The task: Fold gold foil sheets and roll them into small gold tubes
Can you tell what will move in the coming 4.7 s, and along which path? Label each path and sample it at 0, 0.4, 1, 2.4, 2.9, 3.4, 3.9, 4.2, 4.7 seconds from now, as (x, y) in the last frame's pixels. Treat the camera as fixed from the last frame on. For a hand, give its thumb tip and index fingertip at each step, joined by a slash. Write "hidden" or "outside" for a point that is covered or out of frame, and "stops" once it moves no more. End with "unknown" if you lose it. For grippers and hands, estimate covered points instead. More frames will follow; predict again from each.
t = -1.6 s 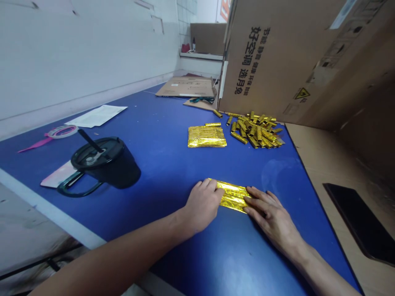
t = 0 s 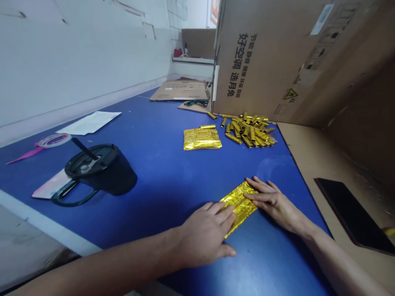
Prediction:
left hand: (236, 252)/(237, 217) (242, 247)/(235, 226) (243, 262)/(242, 221) (239, 259)/(242, 221) (238, 258)/(241, 220) (255, 259)/(241, 217) (248, 261)/(239, 216) (248, 264)/(239, 214) (245, 259)/(238, 214)
right hand: (253, 201)/(242, 194) (253, 201)/(242, 194) (252, 197)/(247, 183) (256, 194)/(261, 196) (256, 193)/(261, 196) (254, 198)/(248, 191) (244, 214)/(239, 189) stops

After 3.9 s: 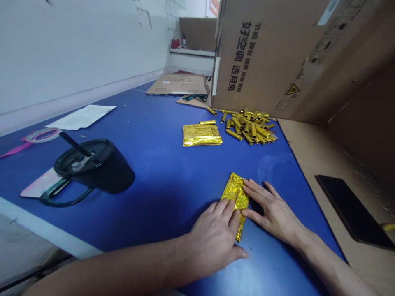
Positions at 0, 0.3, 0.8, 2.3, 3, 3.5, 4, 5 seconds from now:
left hand: (250, 258)/(240, 213) (250, 262)/(240, 212) (247, 257)/(239, 211) (236, 227)/(239, 213) (238, 227)/(239, 212) (238, 230)/(242, 212) (237, 230)/(240, 210) (235, 225)/(238, 211)

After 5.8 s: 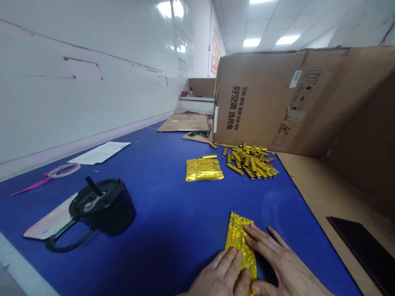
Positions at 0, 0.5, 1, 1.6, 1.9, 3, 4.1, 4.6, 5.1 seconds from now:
left hand: (243, 284)/(245, 271) (246, 291)/(247, 271) outside/(252, 280) outside/(248, 273) outside/(250, 272) outside/(254, 275) outside/(254, 277) unknown
right hand: (256, 289)/(244, 240) (256, 294)/(245, 238) outside/(245, 239) (257, 285)/(243, 240) (253, 274)/(243, 240) (254, 280)/(243, 237) (254, 283)/(243, 234) (255, 282)/(244, 233) (256, 263)/(245, 228)

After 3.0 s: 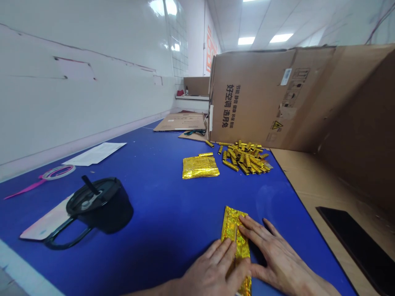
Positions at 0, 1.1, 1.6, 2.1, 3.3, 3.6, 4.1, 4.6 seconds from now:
left hand: (242, 289)/(248, 262) outside/(248, 264) unknown
right hand: (247, 267)/(238, 229) (248, 269)/(238, 226) (249, 269)/(239, 225) (249, 252)/(239, 220) (217, 213)/(217, 195) (216, 216)/(217, 195) (217, 213)/(218, 195) (231, 207)/(225, 197)

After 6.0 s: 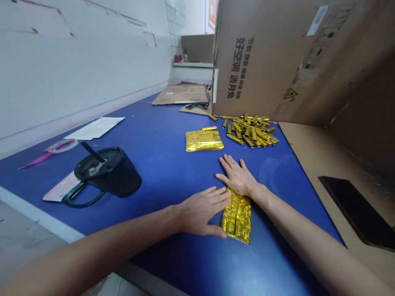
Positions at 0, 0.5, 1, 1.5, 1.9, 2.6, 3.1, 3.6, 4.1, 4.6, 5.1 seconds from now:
left hand: (228, 241)/(233, 203) (247, 245)/(248, 206) outside/(243, 228) (251, 268)/(236, 209) (253, 276)/(236, 209) (247, 249)/(238, 212) (234, 228)/(238, 212) (228, 221)/(232, 209) (266, 246)/(241, 195) (257, 251)/(238, 198) (255, 252)/(241, 200)

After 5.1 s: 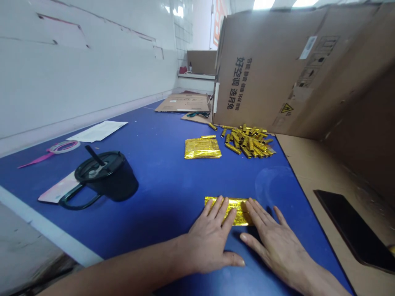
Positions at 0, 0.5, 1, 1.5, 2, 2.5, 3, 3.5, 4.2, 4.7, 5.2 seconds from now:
right hand: (239, 237)/(241, 205) (237, 240)/(235, 206) (236, 244)/(235, 208) (238, 246)/(234, 209) (238, 246)/(234, 208) (241, 243)/(234, 209) unknown

